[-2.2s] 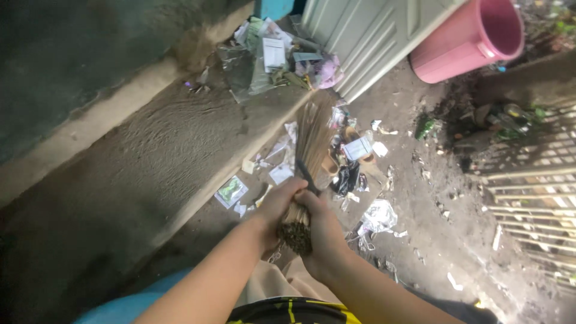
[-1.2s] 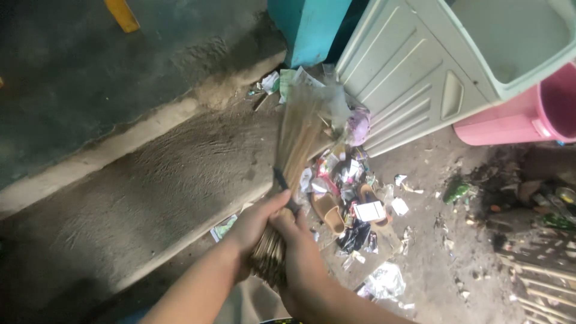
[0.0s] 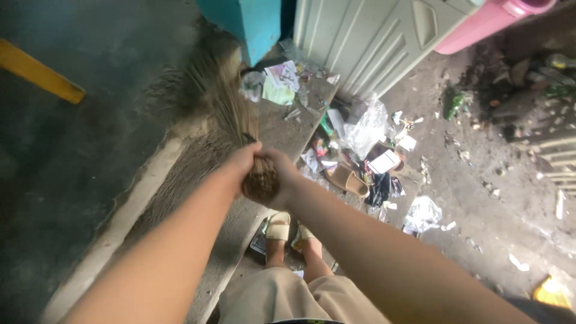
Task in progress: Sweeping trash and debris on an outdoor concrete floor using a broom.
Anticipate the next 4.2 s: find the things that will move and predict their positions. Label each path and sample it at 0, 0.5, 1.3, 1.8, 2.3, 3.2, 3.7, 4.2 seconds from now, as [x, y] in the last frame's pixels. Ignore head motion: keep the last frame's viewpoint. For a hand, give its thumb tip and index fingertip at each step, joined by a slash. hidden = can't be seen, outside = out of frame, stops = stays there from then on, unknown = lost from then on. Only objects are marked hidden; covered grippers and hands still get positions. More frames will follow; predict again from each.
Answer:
stick broom with black binding: [243, 131] [254, 163] [294, 131] [358, 87] [342, 30] [376, 106] [326, 200] [458, 232]
left hand: [261, 143]/[271, 157] [252, 180]/[260, 186] [284, 142]/[300, 158] [308, 78]/[290, 86] [302, 66]/[304, 88] [282, 138]/[292, 143] [272, 206]/[282, 210] [293, 221]/[303, 226]
right hand: [259, 150]/[243, 162] [252, 198]/[232, 199] [287, 153]/[265, 163] [379, 99]/[364, 96] [350, 41]/[343, 55] [390, 115]/[379, 123] [371, 224]/[355, 232] [476, 251]/[454, 253]

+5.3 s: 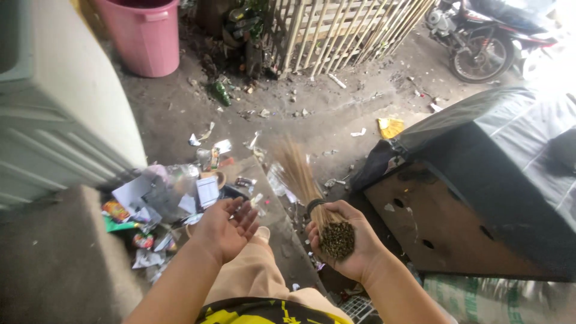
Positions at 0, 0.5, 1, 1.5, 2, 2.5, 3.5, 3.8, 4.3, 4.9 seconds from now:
stick broom with black binding: [309, 193] [243, 138] [228, 173] [252, 315] [226, 267] outside outside [266, 273] [273, 273] [247, 214]
large clear plastic bag: [176, 189] [176, 189] [176, 189] [176, 189] [176, 189] [176, 189] [176, 189] [176, 189] [176, 189] [176, 172]
brown slide sandal: [195, 230] [195, 230] [195, 230] [195, 230] [195, 230] [195, 230] [195, 230] [195, 230] [261, 261] hidden
brown slide sandal: [209, 180] [209, 180] [209, 180] [209, 180] hidden hidden hidden hidden [220, 198] [228, 171]
left hand: [232, 202]/[239, 201] [221, 168]/[240, 163] [201, 185]/[223, 177] [243, 321]/[251, 298] [235, 261]/[247, 254] outside outside [271, 259]/[283, 255] [276, 267]/[291, 263] [256, 208]/[260, 207]
right hand: [328, 202]/[315, 216] [279, 150]/[274, 162] [255, 140]/[257, 156] [260, 293]/[273, 295] [249, 276]/[251, 285] outside outside [284, 283]/[289, 292] [293, 285]/[296, 297] [257, 221]/[257, 230]

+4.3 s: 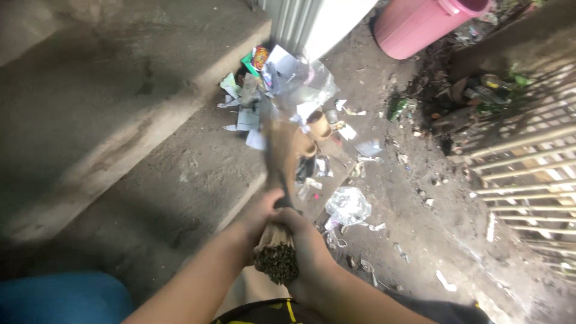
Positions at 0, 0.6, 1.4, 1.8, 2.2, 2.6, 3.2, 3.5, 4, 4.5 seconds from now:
stick broom with black binding: [282, 184] [325, 143] [325, 95] [346, 114] [392, 136] [322, 115] [353, 119] [314, 124] [342, 128] [290, 114]
large clear plastic bag: [309, 88] [322, 78] [371, 127] stops
brown slide sandal: [304, 144] hidden hidden [436, 180] [436, 180] hidden hidden hidden hidden hidden
brown slide sandal: [318, 124] [346, 129] [372, 133] stops
lilac crumpled plastic: [306, 74] [306, 74] [306, 74] [306, 74] [306, 74] [306, 74] [368, 100] [376, 106] stops
pink comb: hidden hidden hidden hidden hidden hidden hidden hidden [290, 135] [312, 174]
left hand: [287, 192]/[300, 209] [330, 159]/[333, 163] [273, 123]/[269, 131] [283, 127]/[283, 136] [288, 132]/[290, 141] [282, 136]/[283, 144] [271, 142]/[275, 149] [279, 146]/[282, 153] [250, 156]/[256, 160] [250, 149]/[253, 153]
right hand: [280, 213]/[266, 226] [330, 147]/[319, 153] [331, 131]/[333, 121] [383, 140]/[366, 126] [426, 161]/[415, 149] [348, 143]/[340, 136] [346, 147]/[344, 150] [337, 142]/[331, 151] [345, 152]/[340, 159] [296, 134]/[291, 141]

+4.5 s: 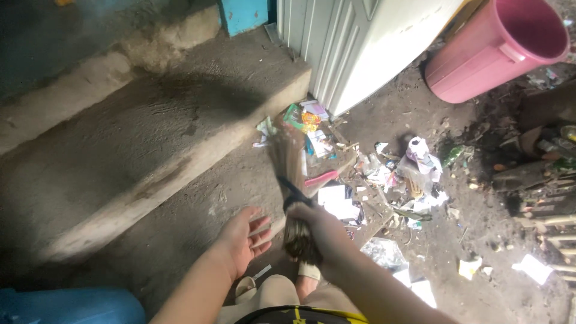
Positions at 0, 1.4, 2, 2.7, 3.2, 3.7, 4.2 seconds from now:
stick broom with black binding: [292, 184] [336, 216] [289, 207] [382, 134] [349, 136] [366, 177] [372, 187]
green snack wrapper: [292, 115] [292, 115] [292, 115] [336, 98] hidden hidden hidden
blue and yellow snack packet: hidden [360, 160] [389, 148] stops
left hand: [255, 209]/[260, 211] [247, 228]/[258, 234] [242, 225]/[256, 233] [282, 183]/[291, 190] [288, 190]/[300, 197] [291, 193]/[304, 196] [291, 203]/[304, 205]
right hand: [294, 207]/[292, 211] [348, 235]/[340, 237] [298, 231]/[294, 233] [401, 142]/[390, 147] [379, 138]/[374, 146] [380, 205]/[377, 203] [372, 222]/[376, 210]

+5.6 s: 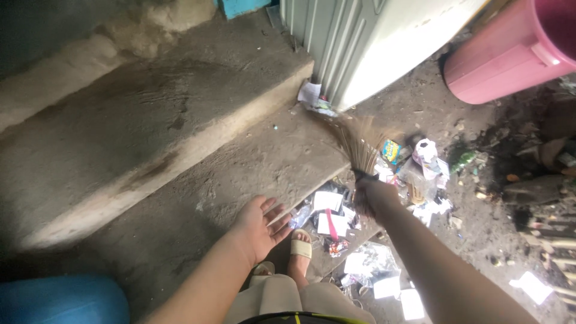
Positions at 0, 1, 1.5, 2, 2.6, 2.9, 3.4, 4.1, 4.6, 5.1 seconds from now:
stick broom with black binding: [363, 167] [310, 158] [378, 140] [365, 146] [315, 172] [343, 145] [246, 219] [269, 231] [374, 268] outside
left hand: [265, 197]/[277, 199] [255, 203]/[270, 203] [265, 203]/[279, 203] [262, 194]/[275, 193] [264, 194]/[275, 201] [253, 205]/[264, 212] [221, 224]/[236, 231] [195, 265]/[202, 277] [209, 272]/[217, 276] [276, 279]/[284, 282]
right hand: [356, 182]/[359, 191] [324, 174]/[325, 180] [395, 140]/[386, 145] [398, 150]/[390, 149] [332, 191]/[326, 199] [376, 150]/[367, 160] [268, 240]/[262, 250] [284, 261]/[282, 260] [385, 290]/[371, 288] outside

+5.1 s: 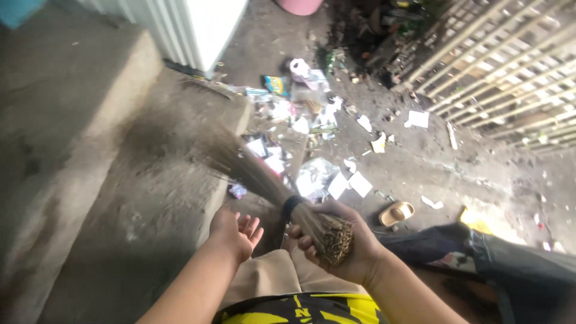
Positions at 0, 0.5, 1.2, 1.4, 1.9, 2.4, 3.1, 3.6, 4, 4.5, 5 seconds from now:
stick broom with black binding: [275, 193] [336, 167] [368, 217] [351, 274] outside outside outside outside outside [335, 263] outside
pink comb: [266, 170] [266, 170] [266, 170] [266, 170] [266, 170] [266, 170] [266, 170] [266, 170] [266, 170] [266, 170] [352, 238]
black plastic bag: hidden hidden [239, 146] [239, 146] [239, 146] [239, 146] [239, 146] [239, 146] [239, 146] [239, 146] [326, 237]
left hand: [229, 211]/[241, 213] [296, 166]/[319, 175] [360, 206]/[368, 207] [336, 260]/[344, 254] outside/[328, 313] outside outside outside outside [352, 271]/[343, 262] outside/[337, 305]
right hand: [320, 203]/[297, 220] [372, 192]/[357, 201] [411, 209]/[408, 222] [389, 260]/[391, 272] outside outside outside outside outside [348, 263]/[347, 270] outside

